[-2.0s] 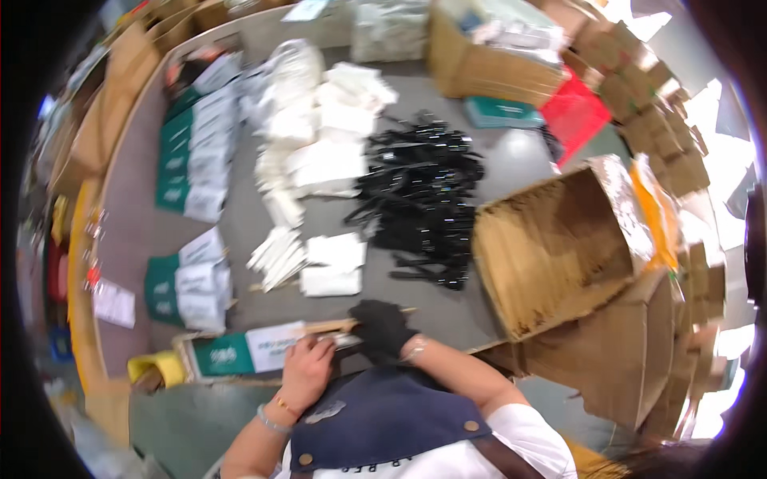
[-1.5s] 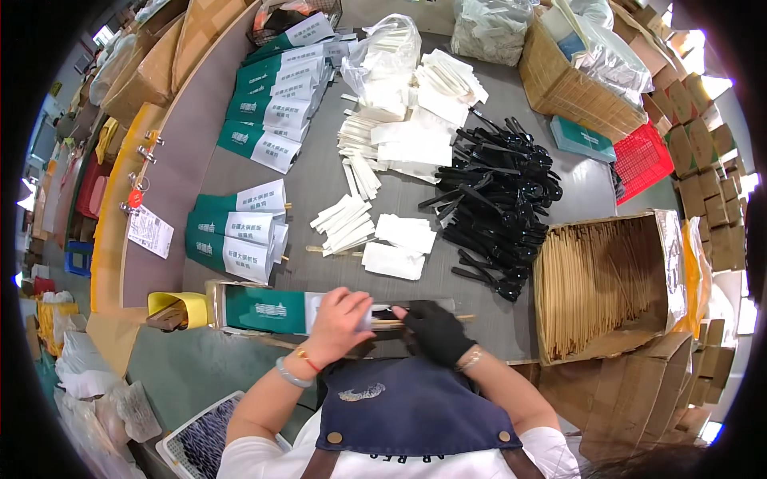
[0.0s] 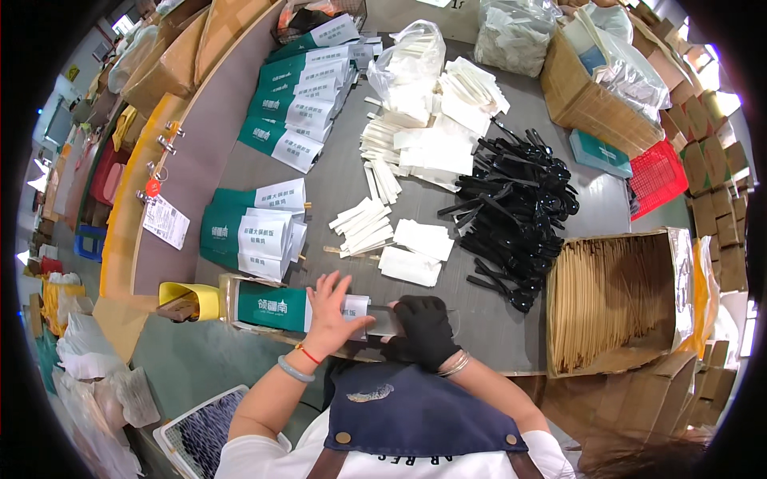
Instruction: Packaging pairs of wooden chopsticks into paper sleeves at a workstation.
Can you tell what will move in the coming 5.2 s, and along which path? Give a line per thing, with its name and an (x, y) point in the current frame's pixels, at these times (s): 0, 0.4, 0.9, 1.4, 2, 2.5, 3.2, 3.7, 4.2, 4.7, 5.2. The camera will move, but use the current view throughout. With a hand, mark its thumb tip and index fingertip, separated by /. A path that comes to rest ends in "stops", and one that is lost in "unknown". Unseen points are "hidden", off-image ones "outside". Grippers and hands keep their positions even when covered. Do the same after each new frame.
metal scoop: (389, 321) (414, 319) (414, 319) (414, 319) (414, 319) (445, 317) (423, 314) (415, 324) (411, 320) (420, 320) (420, 320)
green and white paper sleeve: (304, 309) (302, 310) (302, 310) (302, 311) (302, 312) (329, 313) (241, 217) stops
pair of wooden chopsticks: hidden hidden (599, 298) (479, 268) (413, 327) hidden hidden hidden hidden hidden hidden
black plastic spoon: hidden (489, 286) (489, 286) (489, 285) (412, 316) hidden hidden hidden hidden hidden hidden
white napkin with wrapped toothpick: (410, 267) (410, 267) (411, 266) (416, 321) (401, 322) hidden hidden hidden hidden hidden hidden
left hand: (369, 313)/(348, 278) (361, 251)/(362, 248) (388, 273)/(388, 262) (391, 333)/(399, 315) (362, 342)/(366, 305) (391, 334)/(406, 299) (356, 311)/(337, 273) (368, 319)/(339, 276) (357, 262)/(351, 244) (336, 267)/(333, 263) (340, 272)/(337, 270)
right hand: (396, 340)/(404, 307) (574, 316)/(583, 313) (587, 323)/(589, 325) (505, 293)/(509, 286) (450, 333)/(443, 315) (402, 336)/(412, 317) (442, 337)/(454, 304) (436, 344)/(446, 310) (446, 314)/(455, 286) (584, 320)/(590, 317) (605, 325)/(606, 323)

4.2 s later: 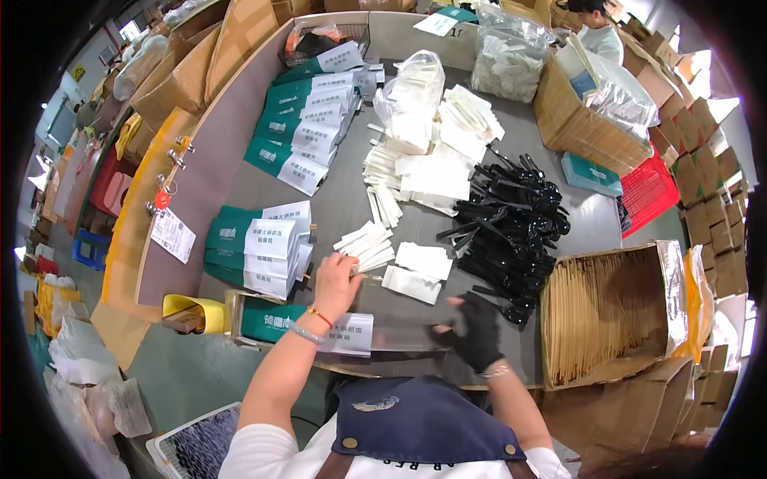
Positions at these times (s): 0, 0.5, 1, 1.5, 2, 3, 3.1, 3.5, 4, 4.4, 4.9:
metal scoop: (413, 335) (422, 335) (422, 335) (422, 335) (422, 335) (422, 335) (422, 335) (422, 335) (422, 335) (426, 333) (426, 326)
green and white paper sleeve: (307, 327) (307, 327) (307, 327) (307, 327) (307, 327) (307, 327) (307, 327) (308, 327) (329, 329) (341, 331) (248, 245)
pair of wooden chopsticks: hidden hidden (618, 300) (537, 306) (474, 288) (482, 290) (466, 298) (385, 330) (408, 340) hidden hidden
black plastic spoon: hidden hidden hidden (490, 302) (484, 302) (489, 301) (488, 302) (452, 315) (407, 329) hidden hidden
white napkin with wrapped toothpick: (411, 285) (411, 285) (411, 285) (411, 285) (413, 299) (416, 307) (412, 333) (397, 337) hidden hidden hidden
left hand: (361, 281)/(355, 264) (340, 286)/(338, 283) (344, 291)/(341, 289) (372, 291)/(371, 285) (391, 307)/(396, 289) (398, 321)/(391, 310) (393, 335)/(393, 321) (371, 364)/(381, 341) (386, 356)/(395, 320) (390, 346)/(414, 330) (339, 307)/(334, 279)
right hand: (446, 331)/(454, 304) (580, 335)/(586, 332) (601, 338)/(602, 336) (513, 330)/(512, 327) (494, 314)/(500, 306) (501, 317)/(502, 311) (485, 319)/(486, 314) (424, 337)/(426, 325) (428, 345)/(423, 329) (417, 351)/(427, 321) (444, 350)/(460, 320)

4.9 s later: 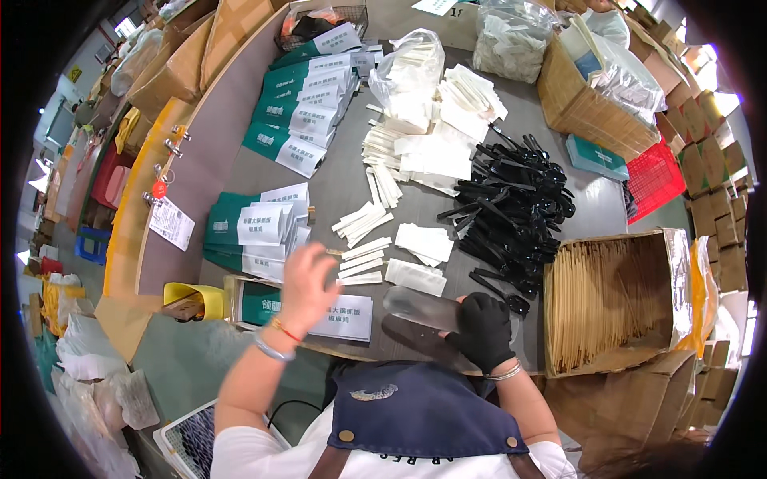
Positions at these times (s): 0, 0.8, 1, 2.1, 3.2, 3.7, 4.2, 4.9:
metal scoop: (427, 310) (418, 322) (391, 320) (416, 319) (416, 319) (447, 315) (442, 297) (394, 321)
green and white paper sleeve: (307, 310) (307, 310) (308, 309) (307, 309) (308, 311) (335, 313) (278, 240) (242, 254)
pair of wooden chopsticks: hidden hidden hidden (611, 287) (417, 328) hidden hidden (290, 283)
black plastic spoon: (501, 293) (501, 293) (501, 293) (501, 293) (417, 317) hidden hidden hidden
white napkin with wrapped toothpick: (416, 277) (416, 277) (416, 277) (419, 277) (405, 319) hidden hidden hidden
left hand: (339, 290)/(333, 262) (370, 320)/(342, 277) (368, 319)/(347, 279) (402, 286)/(403, 274) (364, 339)/(372, 302) (391, 334)/(407, 300) (318, 262)/(331, 245) (370, 318)/(346, 279)
right hand: (446, 335)/(461, 304) (438, 343)/(450, 311) (392, 343)/(398, 307) (594, 322)/(597, 319) (452, 335)/(445, 316) (408, 334)/(413, 317) (460, 325)/(479, 295) (401, 340)/(411, 307)

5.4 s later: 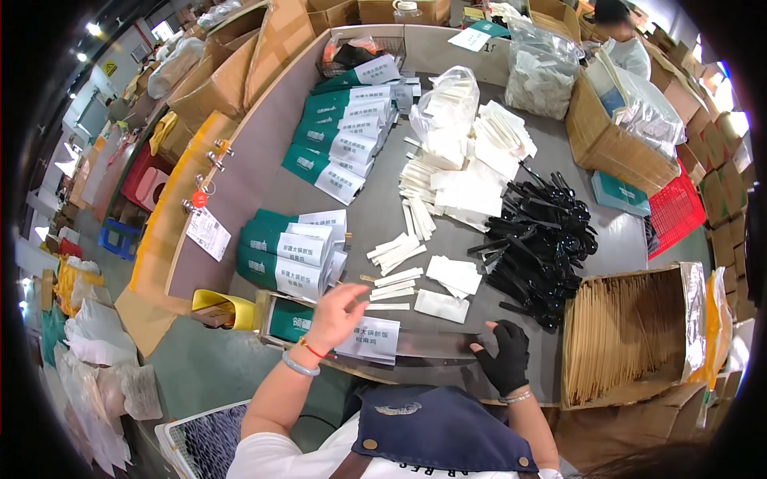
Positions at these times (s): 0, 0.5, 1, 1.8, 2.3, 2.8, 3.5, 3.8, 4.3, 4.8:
stack of filled paper sleeves: (290, 255) (309, 212) (339, 189) stops
pair of wooden chopsticks: hidden hidden hidden hidden (601, 334) (537, 295) (519, 293) (504, 295) (503, 292) (462, 320)
white napkin with wrapped toothpick: (441, 307) (441, 307) (441, 307) (441, 307) (441, 307) (441, 307) (441, 303) (440, 305) (440, 303) (437, 341)
left hand: (356, 300)/(353, 277) (350, 253)/(325, 202) (384, 243)/(381, 226) (388, 282)/(384, 281) (387, 287)/(385, 284) (407, 302)/(408, 295) (421, 312)/(429, 296) (423, 315)/(427, 300) (423, 313)/(426, 303) (422, 354)/(431, 335)
right hand: (477, 348)/(491, 325) (512, 349)/(528, 332) (575, 351)/(587, 345) (602, 353)/(606, 352) (583, 348)/(581, 344) (536, 319)/(540, 317) (532, 320)/(538, 314) (524, 318)/(531, 311) (535, 305)/(536, 301) (498, 329)/(498, 322)

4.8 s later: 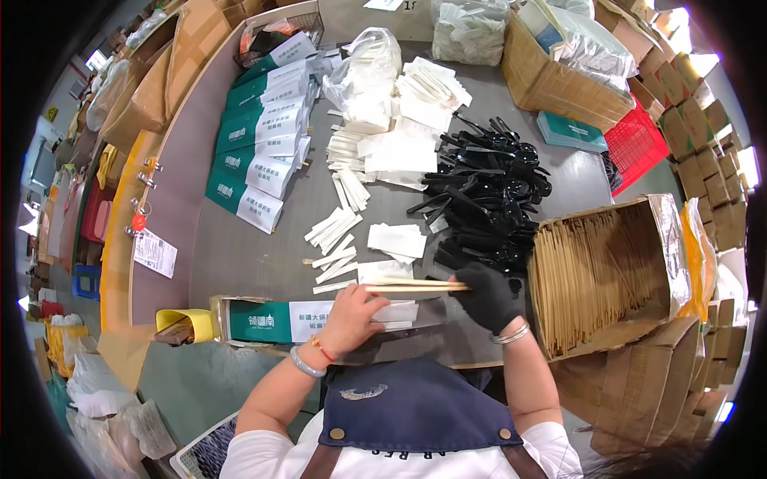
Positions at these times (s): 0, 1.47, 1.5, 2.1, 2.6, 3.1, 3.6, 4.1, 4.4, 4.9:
metal scoop: (405, 315) (405, 315) (405, 315) (403, 318) (411, 313) (378, 322) (399, 320) stops
green and white paper sleeve: (290, 320) (302, 322) (303, 323) (307, 322) (235, 249) stops
pair of wooden chopsticks: (413, 286) (400, 324) (399, 325) hidden hidden hidden hidden hidden hidden hidden
pair of wooden chopsticks: hidden hidden hidden hidden hidden hidden hidden (608, 260) (471, 242) (458, 241)
white napkin with wrapped toothpick: (386, 272) (386, 272) (386, 272) (386, 272) (386, 272) (386, 272) (386, 272) (389, 272) (399, 295) (389, 320)
left hand: (381, 328)/(386, 307) (368, 340)/(370, 303) (369, 341)/(371, 304) (365, 334)/(386, 317) (339, 312)/(327, 284) (355, 320)/(332, 286) (355, 285)/(351, 277) (370, 285)/(370, 268) (378, 305)/(374, 294) (371, 338)/(377, 328)
right hand: (454, 290)/(453, 282) (427, 324)/(425, 319) (430, 325)/(429, 321) (414, 337)/(413, 302) (448, 335)/(458, 303) (393, 341)/(396, 308) (580, 306)/(589, 302) (589, 300)/(590, 301) (499, 273)/(501, 268) (485, 264)/(490, 258)

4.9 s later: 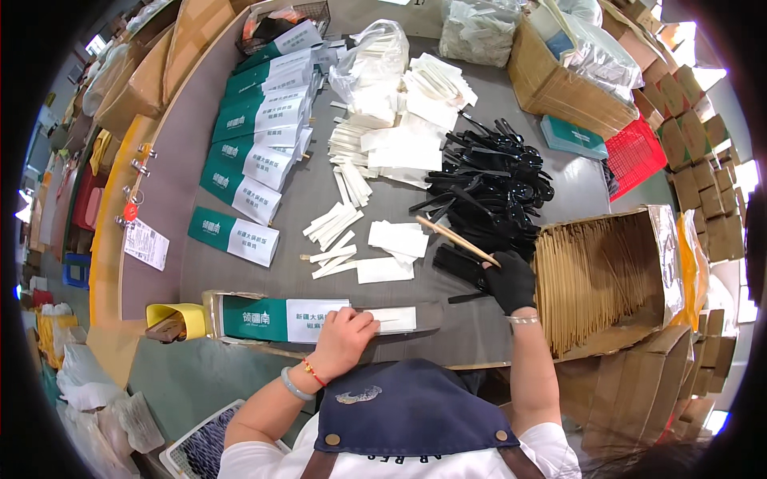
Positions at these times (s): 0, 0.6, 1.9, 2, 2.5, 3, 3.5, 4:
metal scoop: (398, 319) (398, 319) (402, 311) (401, 316) (374, 324) (398, 323) stops
green and white paper sleeve: (286, 320) (288, 320) (229, 229) stops
pair of wooden chopsticks: (459, 242) (397, 328) hidden hidden hidden hidden hidden hidden
pair of wooden chopsticks: hidden hidden hidden hidden hidden hidden (561, 266) (525, 266)
black plastic spoon: (473, 296) (392, 316) hidden hidden hidden hidden hidden hidden
white napkin with wrapped toothpick: (385, 269) (385, 269) (385, 269) (385, 269) (385, 269) (385, 269) (393, 271) (397, 304)
left hand: (369, 337)/(375, 327) (345, 344)/(346, 307) (342, 315)/(322, 281) (353, 320)/(323, 282) (342, 294)/(332, 270) (356, 274)/(353, 267) (370, 282)/(370, 264) (378, 314)/(372, 301)
right hand: (485, 266)/(490, 260) (440, 329)/(431, 311) (439, 335)/(454, 302) (438, 337)/(451, 304) (400, 330)/(405, 297) (577, 308)/(585, 305) (549, 308)/(554, 303) (523, 302)/(537, 293)

